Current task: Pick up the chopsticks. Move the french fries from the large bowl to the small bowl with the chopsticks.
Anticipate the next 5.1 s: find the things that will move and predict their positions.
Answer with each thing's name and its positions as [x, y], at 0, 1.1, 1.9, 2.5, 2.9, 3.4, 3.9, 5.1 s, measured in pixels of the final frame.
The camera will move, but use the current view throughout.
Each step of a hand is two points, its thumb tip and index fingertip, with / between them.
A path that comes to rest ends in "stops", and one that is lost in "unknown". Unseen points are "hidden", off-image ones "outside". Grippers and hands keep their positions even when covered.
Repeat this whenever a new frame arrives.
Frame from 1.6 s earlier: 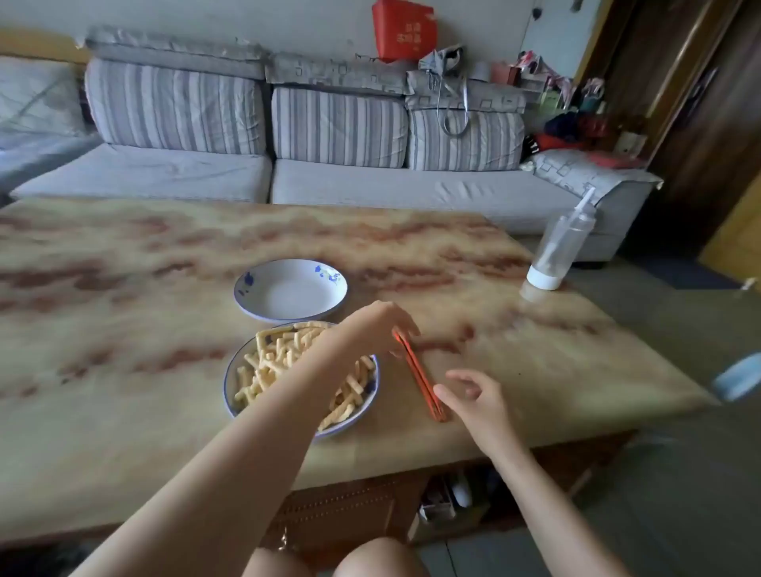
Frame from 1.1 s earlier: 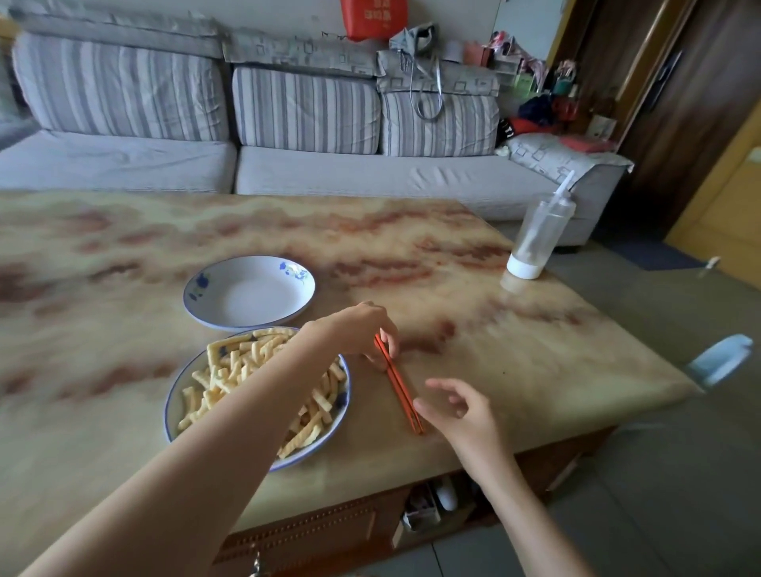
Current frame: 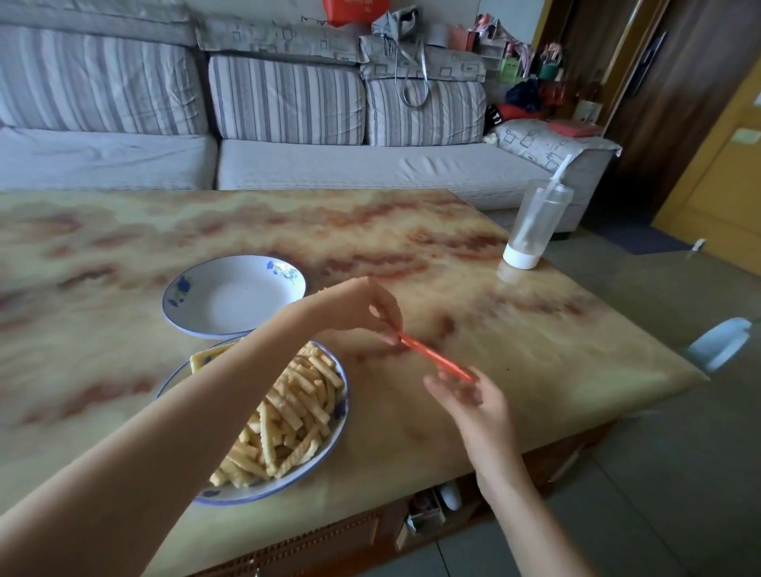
orange chopsticks: [433, 356] [284, 337] [263, 346] [353, 320] [356, 318] [350, 310] [368, 312] [324, 266]
left hand: [394, 344]/[401, 332] [302, 336]/[304, 332] [268, 333]/[276, 333] [156, 395]/[163, 367] [155, 357]/[156, 328] [188, 318]/[171, 298] stops
right hand: [427, 376]/[438, 371] [316, 268]/[302, 309] [303, 270]/[286, 316] [397, 266]/[368, 306] [395, 270]/[370, 309] [387, 270]/[359, 304] [401, 268]/[381, 305] [357, 242]/[338, 258]

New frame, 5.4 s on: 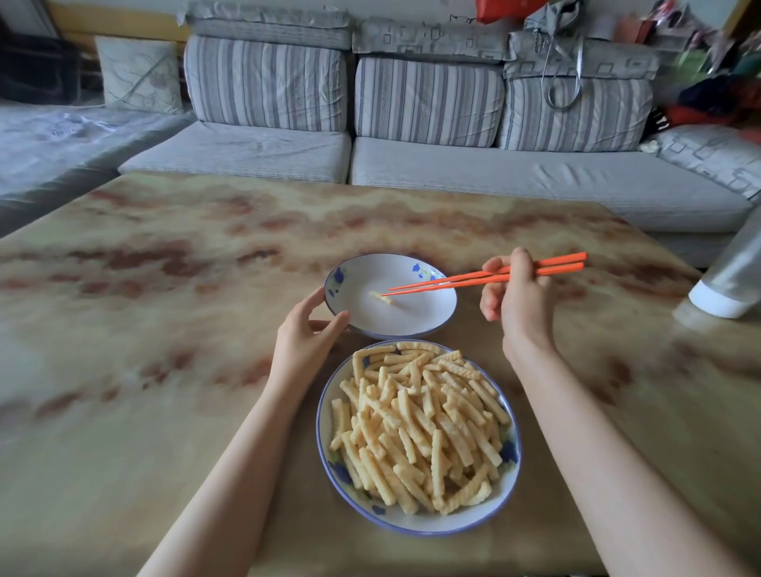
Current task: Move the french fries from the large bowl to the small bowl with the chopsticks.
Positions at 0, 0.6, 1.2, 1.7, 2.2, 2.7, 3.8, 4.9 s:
orange chopsticks: [485, 277] [502, 318] [519, 280] [465, 260] [537, 296] [556, 320] [510, 267] [514, 311]
french fry: [358, 366] [358, 366] [398, 293] [387, 282] stops
french fry: [417, 346] [417, 346] [417, 346] [417, 346] [417, 346] [417, 346] [407, 279] [393, 279]
right hand: [515, 252]/[489, 272] [534, 274]/[505, 314] [558, 251]/[532, 275] [489, 234]/[462, 257] [567, 258]/[538, 291] [589, 278]/[557, 315] [542, 239]/[512, 266] [543, 265]/[519, 305]

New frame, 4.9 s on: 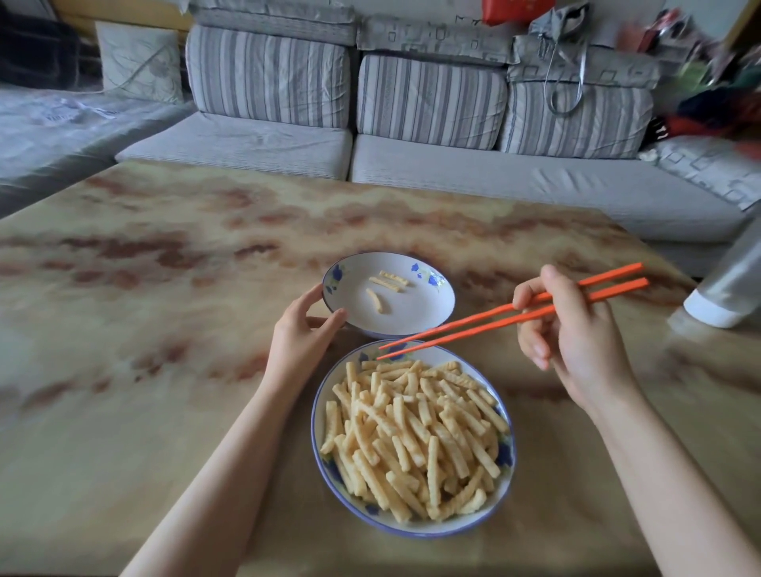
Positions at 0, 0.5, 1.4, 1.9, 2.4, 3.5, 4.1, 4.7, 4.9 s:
orange chopsticks: [514, 314] [504, 324] [474, 266] [546, 306] [547, 322] [499, 271] [496, 329] [507, 318] [543, 287]
french fry: [376, 364] [377, 360] [396, 283] stops
french fry: hidden hidden hidden [406, 362] [407, 361] [406, 281] [406, 284] [406, 284] hidden
french fry: [352, 374] [352, 374] [352, 374] [352, 374] [352, 374] [352, 374] [352, 374] [368, 340] [401, 288]
right hand: [544, 268]/[519, 308] [537, 280]/[512, 320] [501, 239]/[471, 265] [577, 264]/[548, 301] [567, 278]/[541, 320] [524, 246]/[492, 271] [530, 284]/[504, 324] [554, 282]/[537, 311] [584, 266]/[577, 279]

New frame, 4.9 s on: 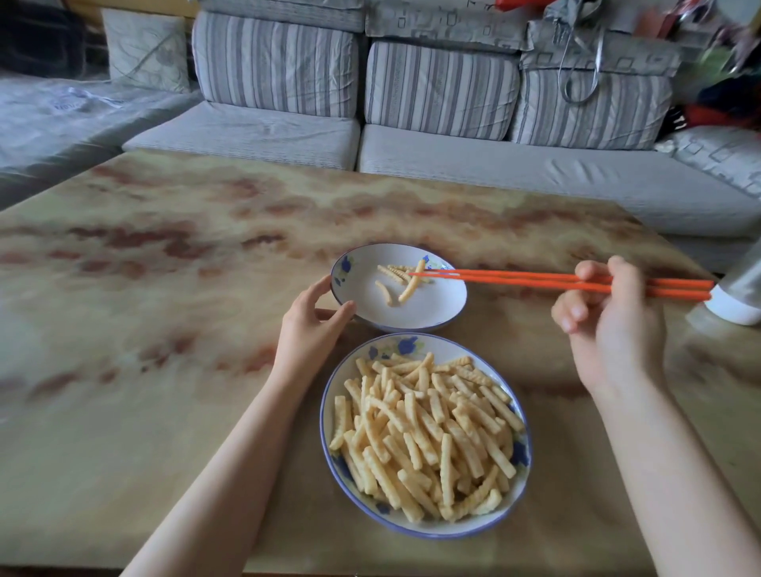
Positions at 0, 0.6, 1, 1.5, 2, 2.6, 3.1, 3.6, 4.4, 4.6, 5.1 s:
orange chopsticks: [562, 281] [515, 258] [542, 300] [539, 315] [544, 271] [512, 268] [534, 305] [531, 307] [469, 253] [480, 253] [501, 317]
french fry: hidden hidden [402, 360] [404, 359] [420, 280] [387, 271] [387, 271] [387, 271] hidden hidden hidden
french fry: hidden hidden hidden hidden hidden hidden [391, 369] [388, 344] [383, 267] stops
right hand: [607, 259]/[599, 273] [541, 237]/[510, 256] [574, 255]/[546, 294] [563, 267]/[539, 313] [579, 244]/[550, 268] [546, 240]/[513, 265] [564, 254]/[537, 297] [562, 263]/[536, 303] [493, 226]/[464, 252] [508, 224]/[478, 250] [531, 268]/[506, 310]

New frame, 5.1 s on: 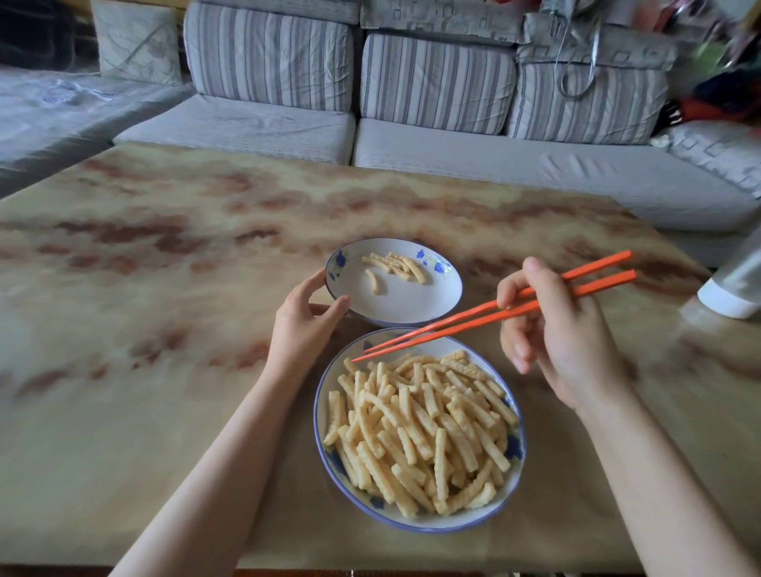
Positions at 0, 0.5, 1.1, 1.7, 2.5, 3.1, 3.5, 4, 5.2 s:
orange chopsticks: [496, 310] [487, 322] [529, 264] [501, 263] [515, 298] [476, 261] [471, 252] [540, 281] [488, 256]
french fry: [352, 368] [349, 371] [398, 273] [390, 269] [390, 269] hidden hidden hidden hidden
french fry: hidden hidden hidden [386, 365] [386, 361] [369, 291] [377, 275] [377, 275] hidden
french fry: hidden hidden hidden hidden hidden hidden [416, 362] [416, 362] [379, 273]
right hand: [526, 261]/[502, 304] [517, 269]/[494, 316] [567, 234]/[539, 261] [533, 234]/[500, 262] [536, 247]/[517, 291] [504, 225]/[475, 259] [497, 219]/[464, 250] [565, 233]/[540, 275] [521, 231]/[498, 250]

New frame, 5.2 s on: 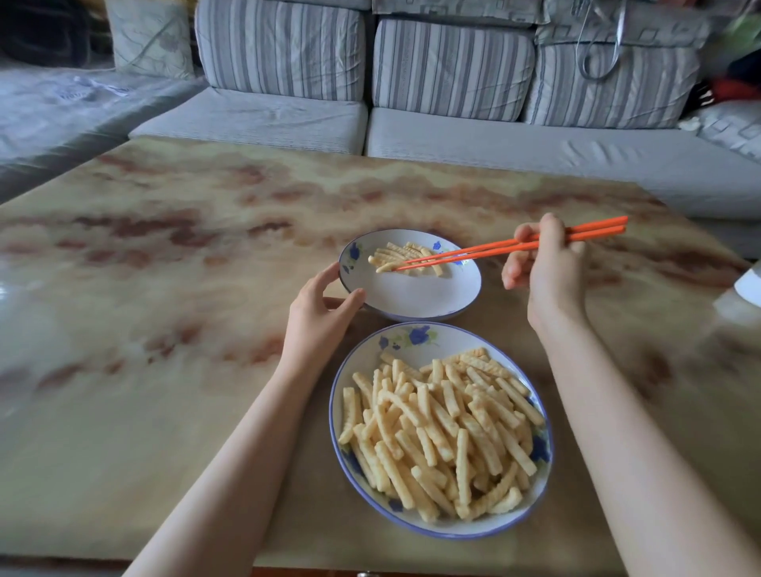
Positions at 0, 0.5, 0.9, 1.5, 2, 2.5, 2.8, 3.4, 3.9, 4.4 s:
orange chopsticks: [510, 246] [533, 248] [563, 305] [578, 276] [491, 254] [516, 235] [573, 279] [548, 304] [557, 301] [554, 302]
french fry: hidden [407, 369] [407, 369] [409, 299] [379, 286] stops
french fry: hidden hidden hidden [396, 370] [396, 370] [396, 370] [396, 370] [388, 359] [400, 359] [396, 338]
right hand: [546, 220]/[521, 240] [565, 212]/[534, 243] [585, 249]/[561, 299] [617, 233]/[591, 268] [520, 220]/[490, 251] [554, 190]/[518, 230] [609, 219]/[576, 274] [583, 251]/[564, 295] stops

